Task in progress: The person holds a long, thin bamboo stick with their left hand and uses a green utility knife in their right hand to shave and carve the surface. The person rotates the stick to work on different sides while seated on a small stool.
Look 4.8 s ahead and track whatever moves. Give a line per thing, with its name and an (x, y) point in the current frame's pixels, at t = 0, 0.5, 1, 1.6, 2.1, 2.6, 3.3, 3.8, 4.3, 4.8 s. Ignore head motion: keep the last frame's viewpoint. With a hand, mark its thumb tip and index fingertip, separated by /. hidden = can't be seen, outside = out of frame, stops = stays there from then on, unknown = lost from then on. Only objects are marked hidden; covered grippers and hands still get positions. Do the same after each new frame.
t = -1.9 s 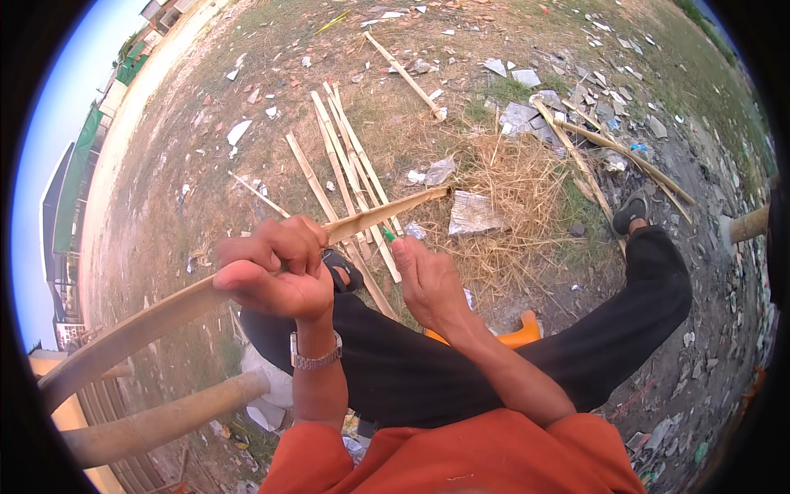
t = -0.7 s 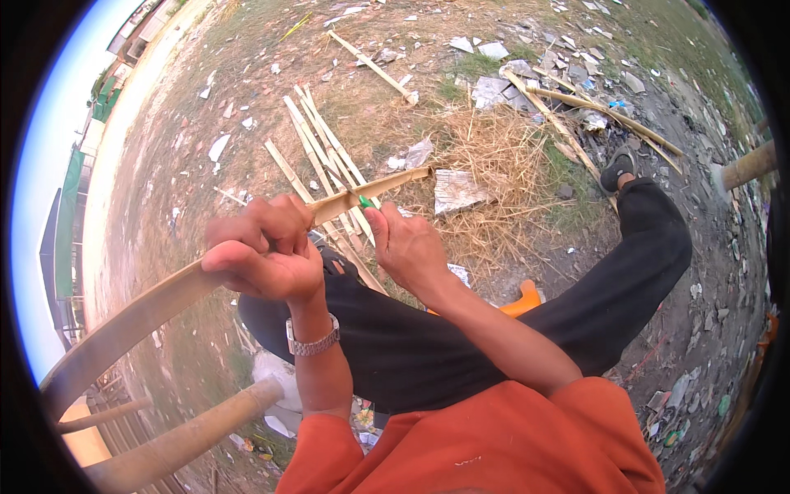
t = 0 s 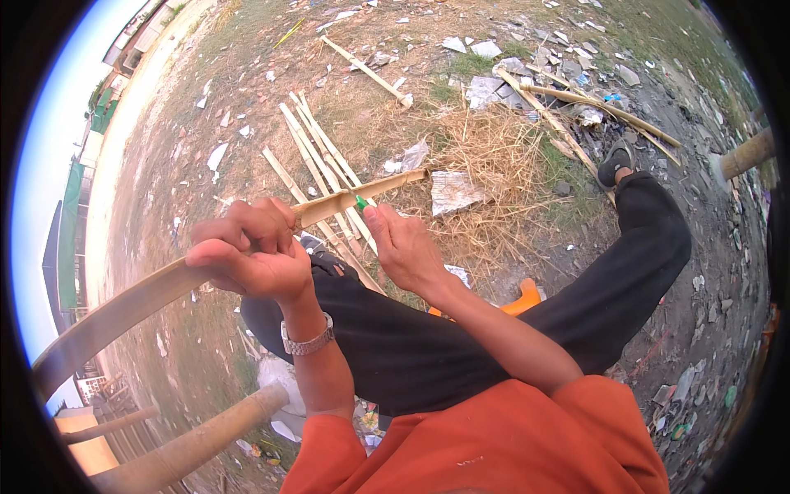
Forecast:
long thin bamboo strip: (304, 214) (303, 212) (303, 210) (305, 214) (297, 214) (297, 224) (301, 230) (296, 225) (293, 232) (293, 231)
green utility knife: (362, 204) (419, 217) (392, 195) (453, 199) (347, 213) (356, 220) (386, 215) (379, 213) (378, 210) (406, 200)
right hand: (369, 214)/(381, 230) (412, 206)/(417, 227) (401, 202)/(404, 223) (452, 197)/(461, 212) (359, 219)/(373, 251) (365, 226)/(373, 249) (390, 213)/(397, 235) (381, 223)/(391, 242) (387, 218)/(396, 238) (407, 199)/(413, 223)

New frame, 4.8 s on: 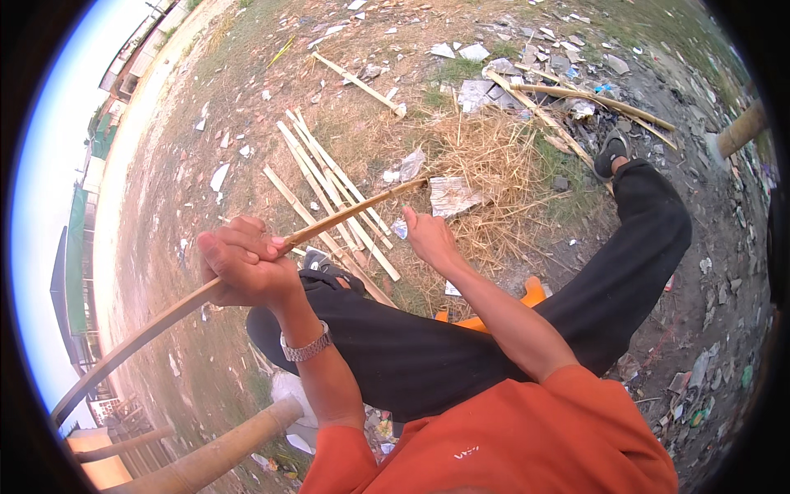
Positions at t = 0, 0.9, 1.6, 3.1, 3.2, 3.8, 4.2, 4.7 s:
long thin bamboo strip: (290, 242) (272, 235) (268, 239) (295, 236) (297, 238) (296, 242) (296, 239) (292, 237)
green utility knife: (404, 207) (382, 200) (463, 226) (350, 230) (365, 222) (384, 228) (371, 228) (386, 216)
left hand: (200, 236)/(248, 269) (180, 229)/(225, 250) (177, 234)/(221, 260) (220, 230)/(249, 265) (226, 233)/(254, 266) (219, 236)/(248, 269) (220, 228)/(250, 264) (214, 228)/(242, 262)
right hand: (404, 207)/(413, 230) (386, 202)/(395, 218) (464, 224)/(470, 240) (360, 234)/(378, 264) (375, 226)/(386, 252) (383, 230)/(395, 256) (378, 233)/(387, 255) (393, 219)/(405, 241)

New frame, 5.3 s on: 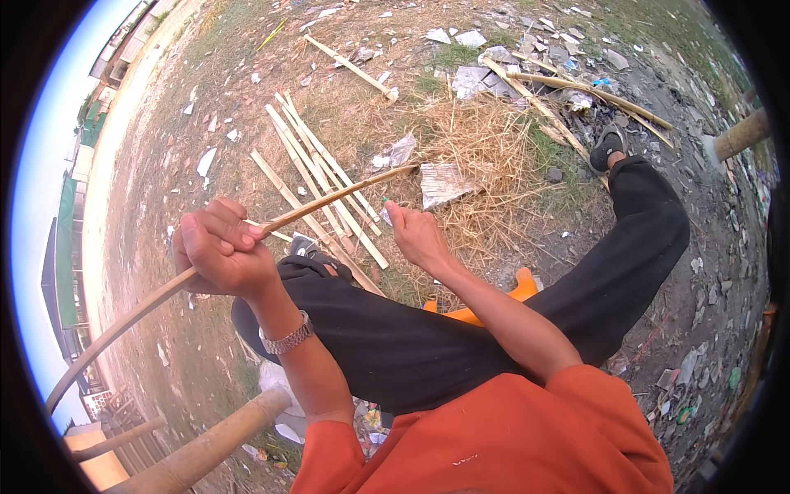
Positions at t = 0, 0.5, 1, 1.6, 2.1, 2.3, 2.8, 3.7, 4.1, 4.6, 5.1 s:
green utility knife: (385, 203) (391, 198) (393, 199) (401, 192) (392, 187) (409, 182) (391, 169) (353, 221) (389, 206) (359, 211) (401, 215)
left hand: (186, 217)/(218, 255) (174, 219)/(216, 253) (178, 214)/(219, 251) (180, 220)/(221, 256) (179, 218)/(220, 251) (168, 211)/(206, 240) (175, 209)/(210, 245) (186, 220)/(220, 246) (181, 214)/(219, 241) (177, 227)/(230, 241) (168, 225)/(224, 243)
right hand: (390, 200)/(396, 226) (392, 198)/(400, 220) (394, 199)/(401, 227) (402, 191)/(411, 215) (399, 189)/(409, 206) (407, 182)/(422, 199) (389, 173)/(401, 198) (350, 231)/(365, 246) (392, 207)/(403, 236) (362, 226)/(375, 242) (400, 215)/(409, 239)

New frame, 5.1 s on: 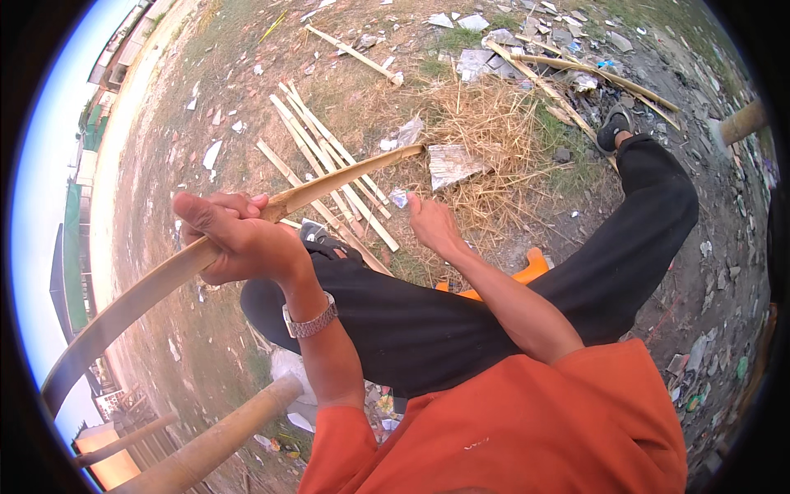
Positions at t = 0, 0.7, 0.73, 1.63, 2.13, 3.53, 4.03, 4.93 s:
long thin bamboo strip: (279, 205) (284, 205) (288, 203) (271, 206) (270, 201) (269, 200) (265, 196) (185, 250)
green utility knife: (409, 194) (361, 186) (353, 188) (332, 207) (439, 200) (360, 183) (350, 173) (379, 181)
left hand: (174, 202)/(230, 219) (184, 192)/(228, 207) (184, 191)/(230, 208) (168, 196)/(215, 214) (173, 192)/(226, 216) (166, 196)/(221, 213) (166, 191)/(211, 213) (181, 198)/(229, 210)
right hand: (407, 194)/(417, 218) (362, 194)/(372, 215) (358, 195)/(369, 216) (342, 216)/(359, 229) (429, 194)/(438, 216) (372, 190)/(384, 213) (359, 179)/(371, 206) (376, 183)/(385, 201)

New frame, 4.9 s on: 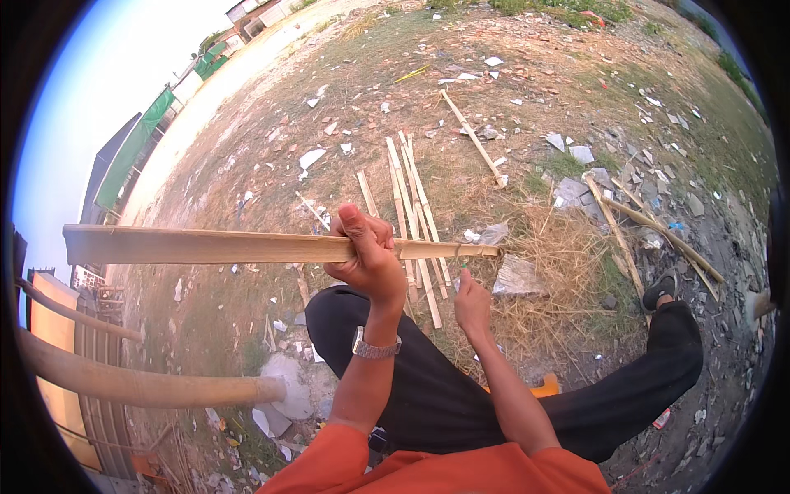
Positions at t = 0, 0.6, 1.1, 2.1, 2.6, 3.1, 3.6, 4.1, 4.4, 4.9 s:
long thin bamboo strip: (318, 248) (329, 249) (408, 252) (407, 264) (416, 253) (397, 257) (395, 243) (411, 246) (414, 250) (419, 255)
green utility knife: (463, 269) (473, 272) (460, 260) (521, 288) (476, 256) (546, 256) (427, 254) (441, 260) (427, 264) (457, 270)
left hand: (342, 209)/(371, 241) (346, 208)/(375, 242) (337, 211)/(361, 255) (333, 220)/(358, 264) (341, 211)/(367, 260) (325, 214)/(349, 259) (328, 193)/(349, 240) (343, 201)/(365, 250) (347, 199)/(369, 248) (351, 204)/(375, 259)
right hand: (461, 271)/(458, 287) (478, 277)/(479, 291) (469, 269)/(464, 293) (519, 283)/(520, 304) (477, 259)/(474, 280) (538, 257)/(546, 274) (435, 261)/(436, 282) (441, 267)/(444, 283) (435, 271)/(437, 288) (453, 274)/(453, 289)

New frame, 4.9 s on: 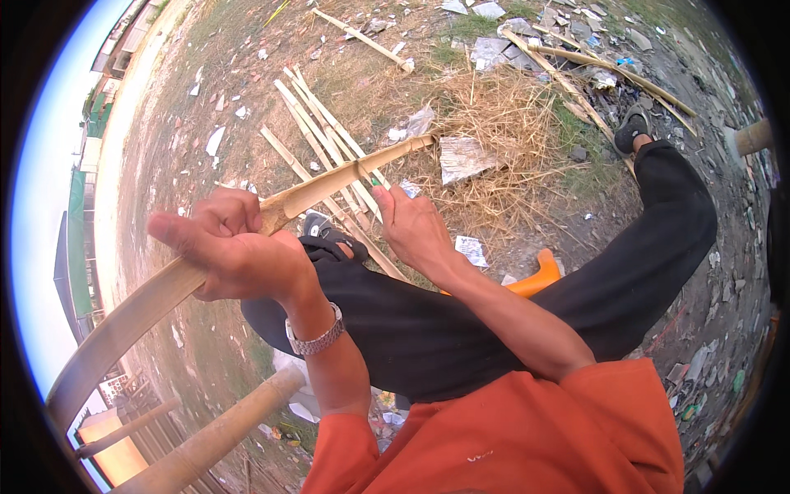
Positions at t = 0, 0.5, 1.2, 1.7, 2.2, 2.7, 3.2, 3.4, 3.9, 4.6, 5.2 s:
long thin bamboo strip: (273, 212) (277, 207) (287, 211) (265, 211) (267, 211) (278, 225) (291, 216) (290, 216) (285, 213) (295, 213) (293, 216)
green utility knife: (375, 183) (386, 169) (415, 151) (472, 150) (341, 185) (405, 187) (372, 191) (367, 193) (387, 185) (373, 179) (397, 176)
left hand: (147, 215)/(222, 251) (142, 213)/(214, 249) (148, 222)/(211, 262) (147, 219)/(206, 258) (164, 241)/(212, 268) (186, 241)/(231, 278) (192, 229)/(239, 266) (190, 228)/(237, 264) (187, 222)/(234, 258) stops
right hand: (370, 191)/(383, 207) (392, 170)/(401, 185) (417, 153)/(427, 168) (471, 151)/(479, 173) (353, 195)/(372, 212) (404, 189)/(417, 208) (383, 195)/(389, 213) (380, 198)/(389, 214) (387, 196)/(398, 212) (393, 187)/(405, 208) (408, 173)/(421, 193)

